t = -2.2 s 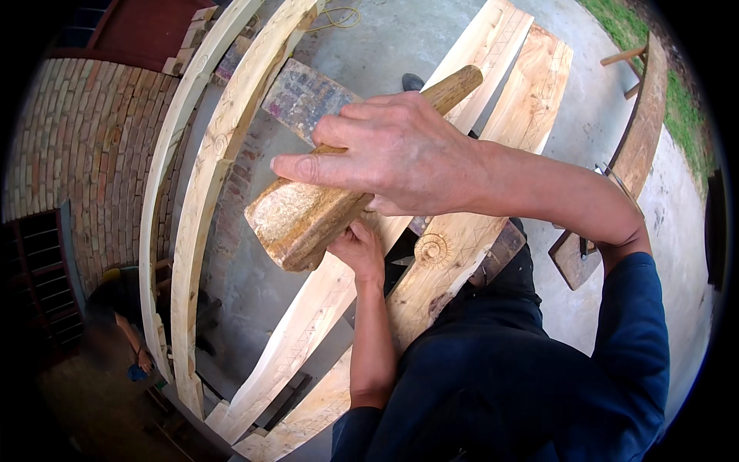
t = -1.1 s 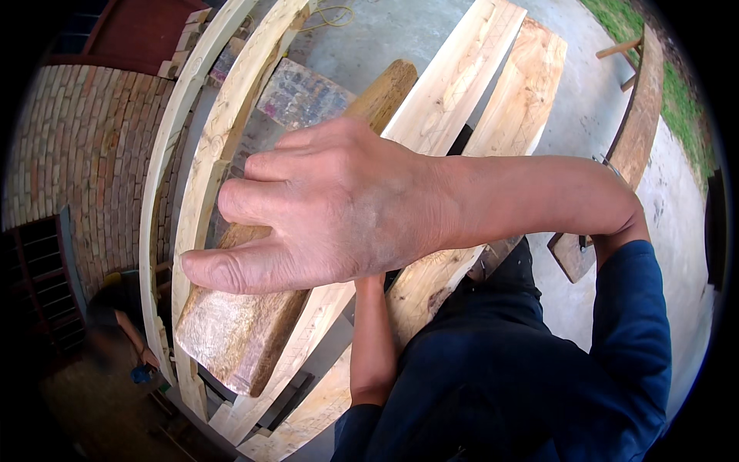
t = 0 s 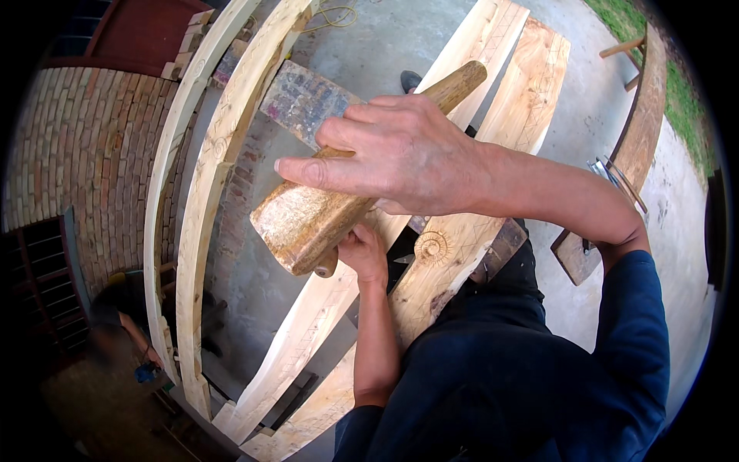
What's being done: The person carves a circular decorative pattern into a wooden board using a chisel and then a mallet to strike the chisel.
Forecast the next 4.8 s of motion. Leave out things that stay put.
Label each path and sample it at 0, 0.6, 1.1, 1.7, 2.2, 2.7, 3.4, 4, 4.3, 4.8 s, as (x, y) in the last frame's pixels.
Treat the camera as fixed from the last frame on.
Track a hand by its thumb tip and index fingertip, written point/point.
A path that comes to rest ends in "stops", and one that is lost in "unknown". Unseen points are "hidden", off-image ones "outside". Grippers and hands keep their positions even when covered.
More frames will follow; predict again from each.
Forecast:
wooden mallet: (352, 182) (352, 182) (356, 251) (430, 123) (452, 135) (449, 138) (450, 141) (457, 211) (460, 198) (489, 153)
chisel with a wooden handle: (329, 260) (336, 253) (328, 249) (317, 243) (323, 233) (332, 234) (356, 230) (394, 211) (391, 216) (303, 245)
left hand: (348, 208)/(350, 207) (352, 213)/(347, 207) (361, 219)/(350, 213) (334, 213)/(328, 211) (334, 208)/(334, 204) (344, 209)/(341, 202) (355, 209)/(352, 201) (374, 207)/(372, 197) (368, 204)/(365, 199) (317, 221)/(314, 218)
right hand: (340, 176)/(296, 169) (339, 181)/(295, 171) (332, 228)/(286, 247) (419, 155)/(418, 101) (442, 162)/(454, 126) (441, 164)/(451, 128) (443, 166)/(453, 128) (453, 195)/(447, 182) (455, 185)/(442, 153) (477, 176)/(486, 136)

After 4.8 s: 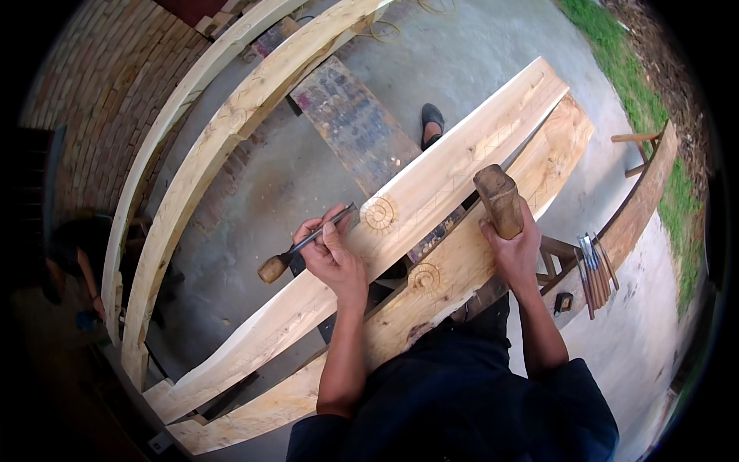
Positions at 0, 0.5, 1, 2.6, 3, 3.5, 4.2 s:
wooden mallet: (501, 206) (482, 215) (478, 214) (471, 208) (487, 215) (478, 212) (473, 210)
chisel with a wooden handle: (303, 244) (314, 236) (322, 220) (375, 213) (321, 198) (325, 203) (348, 206)
left hand: (324, 224)/(320, 220) (335, 218)/(333, 215) (344, 211)/(342, 209) (362, 218)/(372, 207) (340, 208)/(343, 202) (342, 209)/(346, 208) (350, 216)/(353, 211)
right hand: (484, 224)/(503, 190) (474, 231)/(486, 197) (471, 228)/(483, 197) (473, 218)/(475, 169) (480, 216)/(504, 174) (473, 219)/(490, 176) (470, 217)/(485, 170)

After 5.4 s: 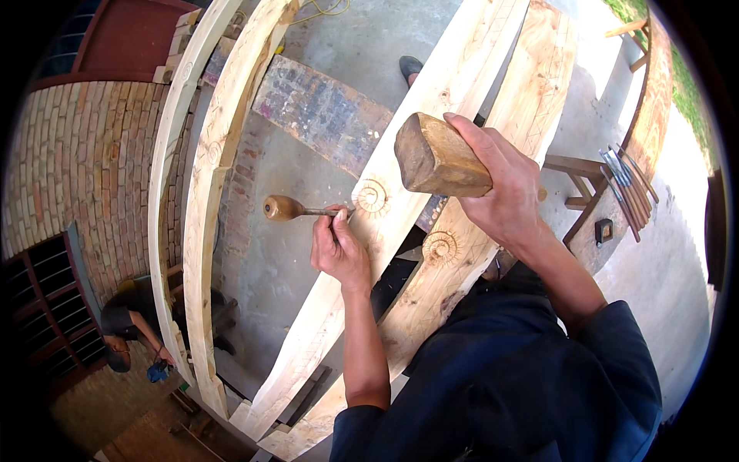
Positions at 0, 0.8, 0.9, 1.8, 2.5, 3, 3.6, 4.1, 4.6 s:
wooden mallet: (456, 162) (462, 154) (489, 159) (484, 150) (477, 158) (479, 158) (476, 144) (472, 130) (466, 154)
chisel with a wooden handle: (305, 211) (366, 193) (384, 189) (293, 225) (298, 216) (312, 208) (367, 191) (377, 191) (310, 219)
left hand: (337, 212)/(339, 211) (356, 208)/(355, 198) (361, 206)/(361, 196) (330, 220)/(332, 217) (336, 215)/(335, 212) (345, 212)/(343, 209) (361, 207)/(355, 201) (363, 209)/(360, 201) (345, 216)/(345, 216)
right hand: (461, 174)/(451, 118) (466, 166)/(464, 98) (465, 165)/(467, 94) (477, 164)/(473, 109) (474, 171)/(465, 122) (476, 173)/(465, 123) (475, 165)/(480, 111) (467, 159)/(460, 91) (468, 172)/(465, 118)

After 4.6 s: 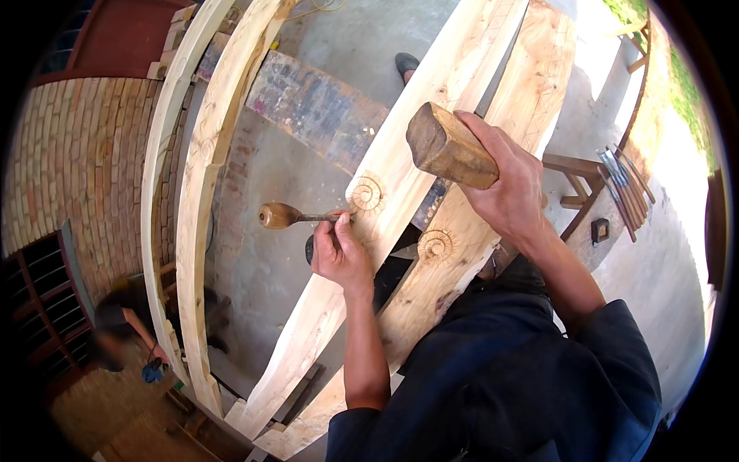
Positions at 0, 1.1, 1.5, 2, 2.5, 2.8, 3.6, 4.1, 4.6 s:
wooden mallet: (462, 152) (457, 154) (446, 123) (429, 122) (449, 143) (449, 143) (450, 147) (373, 91) (401, 117)
chisel with a wooden handle: (303, 217) (315, 208) (337, 186) (359, 184) (303, 223) (310, 214) (311, 207) (325, 183) (321, 211)
left hand: (339, 214)/(339, 215) (341, 214)/(343, 211) (353, 205)/(345, 202) (359, 205)/(354, 199) (345, 219)/(343, 223) (346, 215)/(344, 215) (348, 214)/(345, 211) (355, 204)/(347, 204) (353, 214)/(350, 213)
right hand: (464, 170)/(461, 116) (453, 170)/(448, 119) (442, 142)/(442, 79) (434, 131)/(407, 67) (451, 160)/(444, 106) (450, 159)/(440, 107) (444, 161)/(435, 110) (329, 73)/(332, 33) (406, 120)/(365, 80)

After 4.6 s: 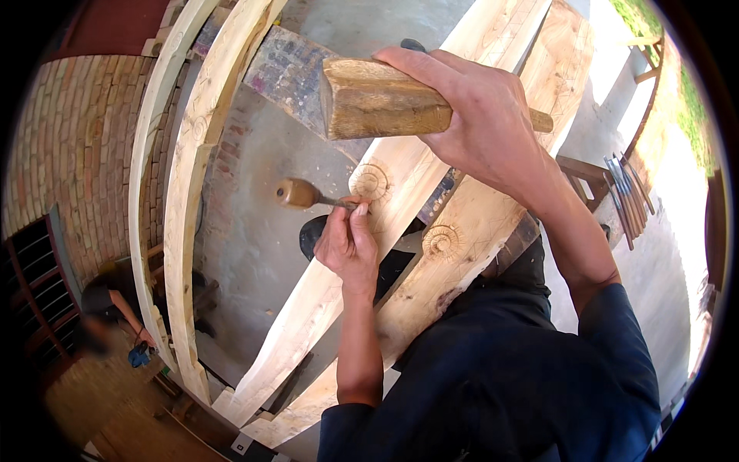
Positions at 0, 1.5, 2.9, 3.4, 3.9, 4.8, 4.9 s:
wooden mallet: (421, 104) (440, 121) (430, 123) (424, 126) (414, 127) (380, 104) (395, 112)
chisel with a wooden handle: (321, 199) (334, 170) (313, 200) (317, 201) (318, 197) (310, 248) (307, 226)
right hand: (425, 108)/(386, 60) (436, 131)/(417, 81) (440, 131)/(398, 78) (433, 133)/(392, 86) (422, 130)/(379, 88) (400, 100)/(339, 60) (410, 111)/(356, 70)

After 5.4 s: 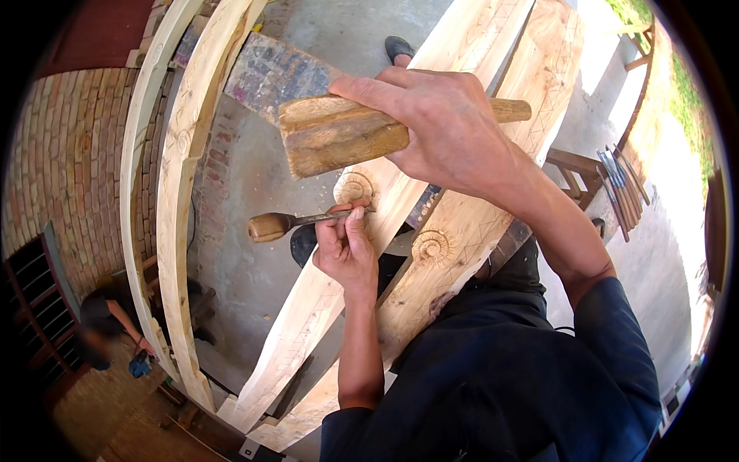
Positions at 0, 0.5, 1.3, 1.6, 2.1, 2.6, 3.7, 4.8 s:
wooden mallet: (385, 127) (383, 133) (294, 109) (335, 131) (376, 127) (371, 131) (212, 89) (356, 123)
chisel with a wooden handle: (304, 219) (303, 220) (312, 202) (322, 217) (303, 206) (306, 194) (309, 186) (302, 203)
left hand: (354, 207)/(349, 206) (353, 206)/(349, 206) (357, 200)/(352, 203) (360, 204)/(354, 207) (353, 194)/(351, 197) (358, 189)/(354, 192) (361, 188)/(356, 191) (353, 186)/(346, 187)
right hand: (401, 129)/(342, 86) (395, 133)/(339, 97) (266, 108)/(224, 105) (316, 129)/(282, 122) (387, 126)/(324, 90) (386, 127)/(320, 96) (260, 137)/(218, 114) (375, 111)/(298, 86)

